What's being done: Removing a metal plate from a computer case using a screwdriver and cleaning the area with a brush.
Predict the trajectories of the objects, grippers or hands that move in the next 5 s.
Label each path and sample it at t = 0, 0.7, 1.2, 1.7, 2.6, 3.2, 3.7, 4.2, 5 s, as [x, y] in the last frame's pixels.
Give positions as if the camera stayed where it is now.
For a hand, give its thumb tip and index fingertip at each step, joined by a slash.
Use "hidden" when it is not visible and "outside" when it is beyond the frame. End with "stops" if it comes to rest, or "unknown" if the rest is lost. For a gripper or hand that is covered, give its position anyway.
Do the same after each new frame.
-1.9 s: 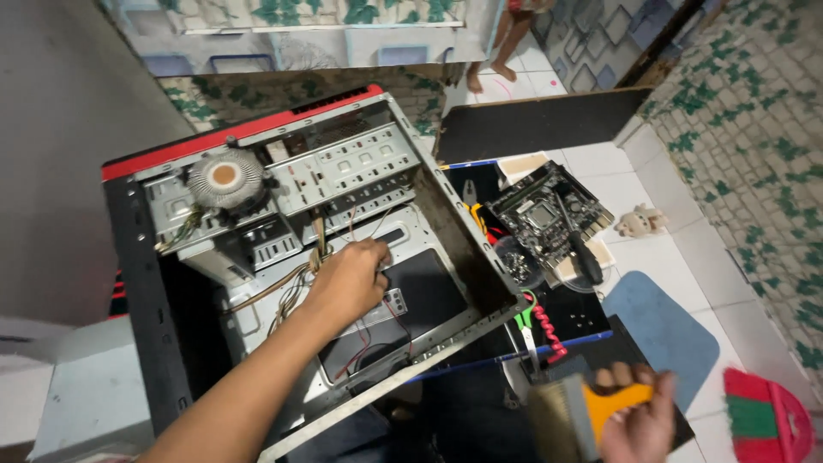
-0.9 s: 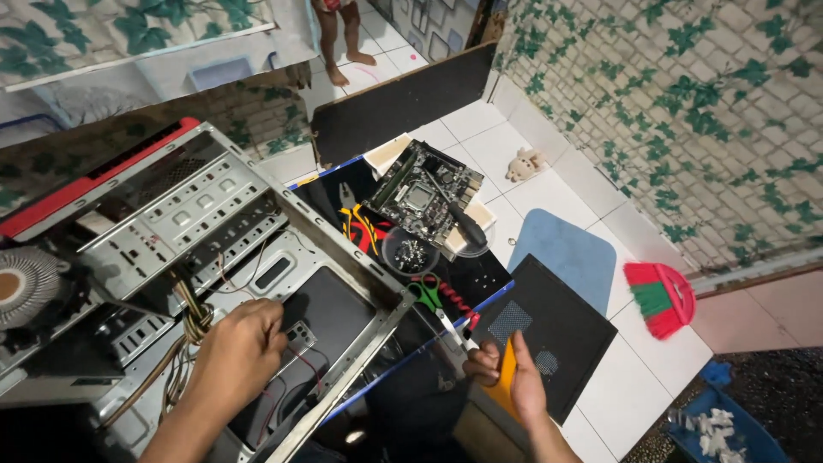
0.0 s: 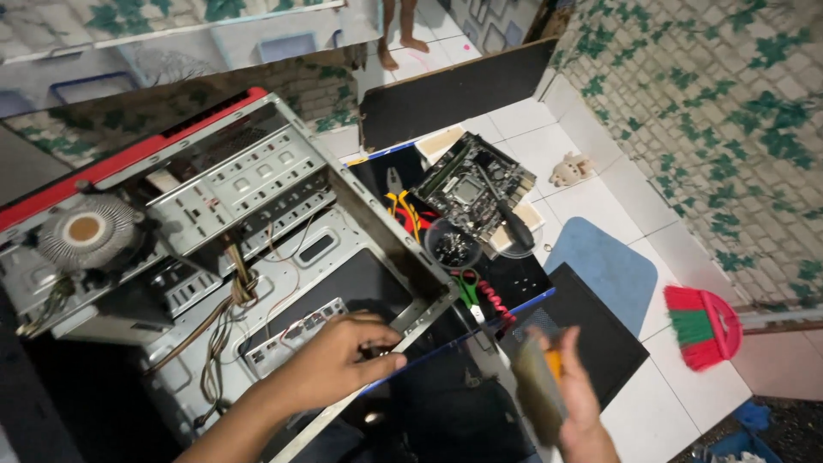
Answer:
paintbrush with orange handle: [545, 379] [462, 416] outside outside [405, 459] outside outside [388, 462] outside
left hand: [398, 365]/[397, 349] [382, 372]/[381, 374] [373, 371]/[384, 366] [371, 375]/[385, 366] [342, 380]/[326, 370] [336, 391]/[316, 360] [333, 391]/[319, 385] [337, 383]/[321, 397] [338, 392]/[318, 406]
right hand: [578, 333]/[533, 329] [452, 424]/[447, 405] outside outside outside/[387, 420] outside outside outside outside

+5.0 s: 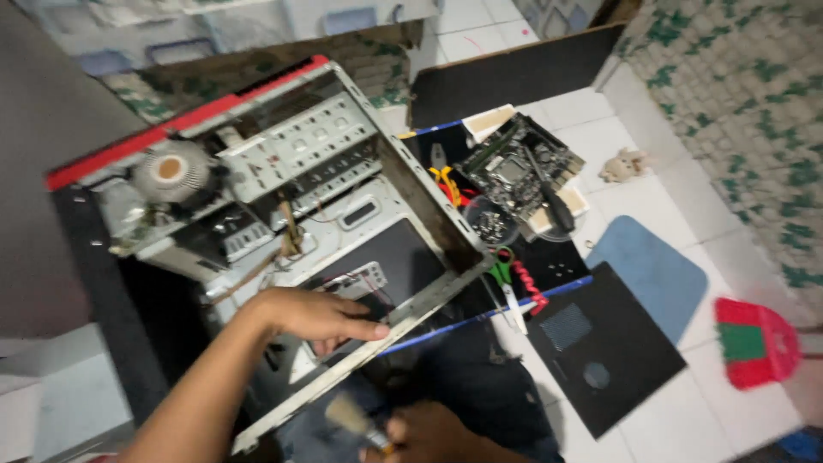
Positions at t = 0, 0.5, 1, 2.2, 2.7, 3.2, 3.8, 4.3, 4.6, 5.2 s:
paintbrush with orange handle: [375, 440] [389, 417] [399, 402] [575, 271] [553, 270] [532, 215] [392, 215] [379, 218] stops
black-handled screwdriver: [548, 192] [548, 192] [548, 192] [548, 192] [548, 192] [548, 192] [548, 192] [548, 192] [556, 191] [580, 192]
left hand: [380, 331]/[357, 346] [378, 330]/[358, 309] [375, 324]/[357, 305] [334, 238]/[335, 230] [342, 239]/[354, 225] [338, 247]/[343, 245] [326, 233]/[327, 241] [333, 250]/[336, 255] [376, 290]/[369, 296] [384, 315]/[373, 308]
right hand: [379, 453]/[397, 452] [388, 431]/[376, 421] [395, 418]/[400, 413] [540, 305]/[568, 251] [554, 301]/[547, 258] [532, 241]/[549, 216] [415, 239]/[403, 221] [514, 203]/[522, 174] [549, 220]/[581, 209] [586, 209]/[595, 204]

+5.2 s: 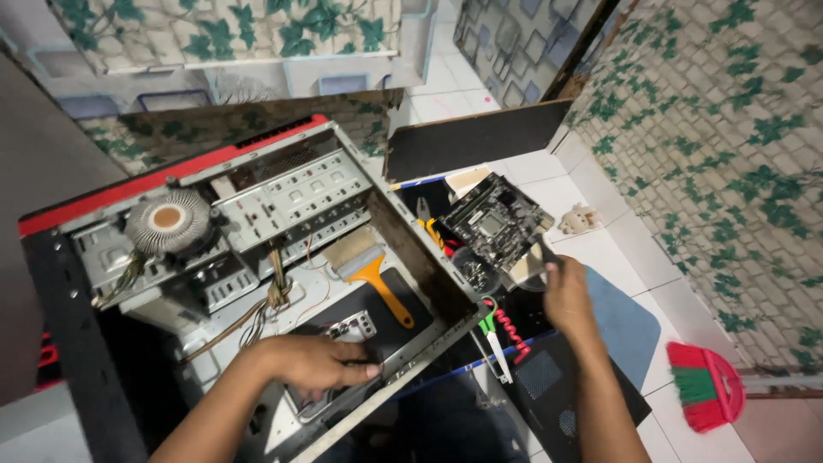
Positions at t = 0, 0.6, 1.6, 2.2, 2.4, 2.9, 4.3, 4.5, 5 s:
black-handled screwdriver: [545, 251] [456, 455] outside outside outside outside [438, 445] stops
left hand: [373, 373]/[357, 365] [367, 385]/[372, 376] [369, 385]/[367, 386] [370, 381]/[368, 386] [372, 382]/[371, 383] [374, 382]/[375, 368] [364, 379]/[361, 379] stops
right hand: [552, 267]/[558, 261] outside outside outside outside outside outside/[426, 452] outside/[436, 438] outside/[433, 434]

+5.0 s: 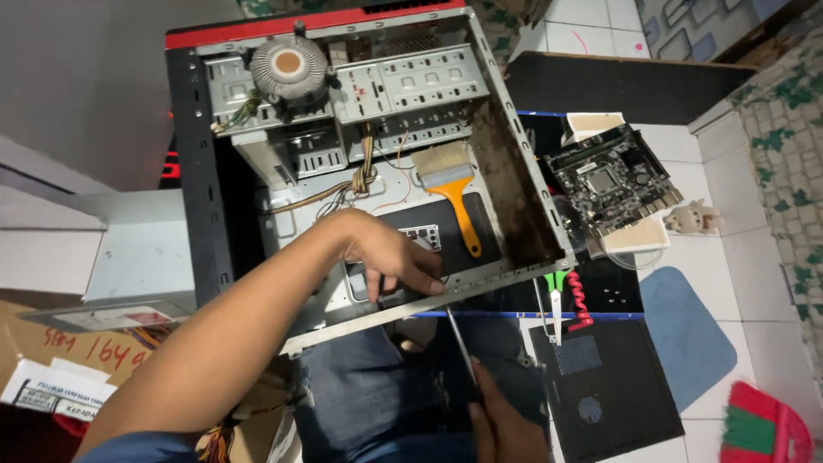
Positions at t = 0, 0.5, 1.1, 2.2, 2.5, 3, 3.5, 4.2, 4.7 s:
black-handled screwdriver: [473, 377] [463, 382] [466, 381] [471, 375] [443, 359] [454, 384] [455, 383] [456, 380] [462, 388]
left hand: [437, 289]/[430, 294] [441, 306]/[438, 306] [446, 310]/[438, 312] [435, 312]/[431, 307] [436, 314]/[432, 306] [442, 313]/[438, 304] [446, 311]/[437, 305] stops
right hand: [479, 415]/[477, 368] [479, 423]/[463, 380] [477, 414]/[451, 366] [504, 397]/[453, 369] [451, 400]/[450, 356] [467, 414]/[445, 364] unknown

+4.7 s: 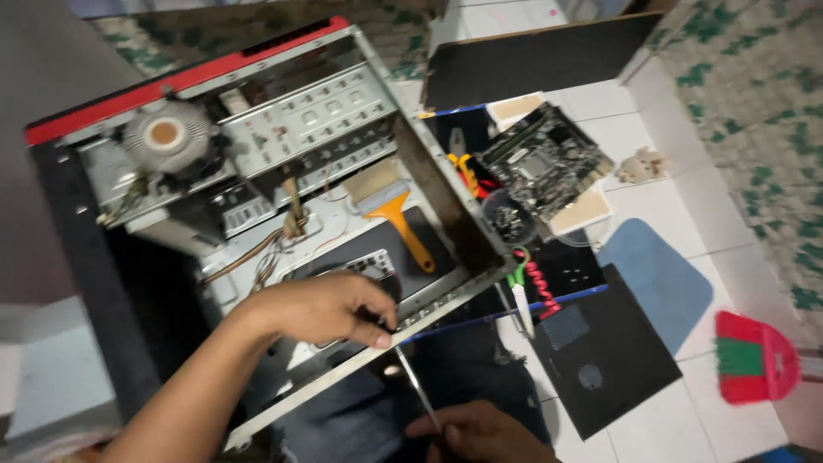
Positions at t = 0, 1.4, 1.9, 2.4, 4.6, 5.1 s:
black-handled screwdriver: [428, 410] [430, 386] [419, 397] [420, 401] hidden hidden
left hand: [383, 344]/[383, 339] [368, 362]/[382, 335] [358, 370]/[371, 343] [376, 383]/[402, 340] [378, 369]/[381, 362] [384, 369]/[380, 365]
right hand: [448, 433]/[417, 436] [431, 404]/[416, 388] [414, 393]/[400, 398] [411, 380]/[399, 389] unknown

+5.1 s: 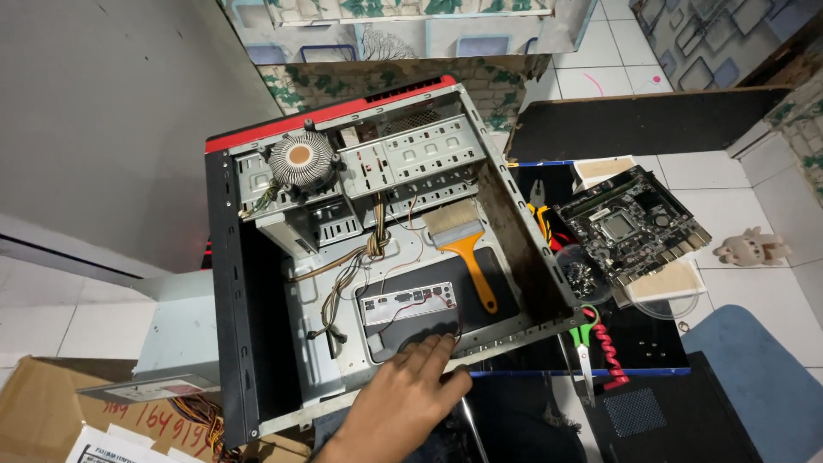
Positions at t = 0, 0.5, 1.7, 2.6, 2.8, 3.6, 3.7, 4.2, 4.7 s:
black-handled screwdriver: hidden [518, 437] [602, 284] [479, 459] [448, 444] [441, 444] [441, 445] [422, 451] [426, 451]
left hand: [447, 384]/[444, 379] [468, 394]/[456, 389] [480, 418]/[460, 407] [400, 365]/[414, 357] [403, 366]/[402, 367] [406, 365]/[409, 363] [407, 366]/[410, 362] [407, 366]/[402, 366] [406, 363]/[400, 371]

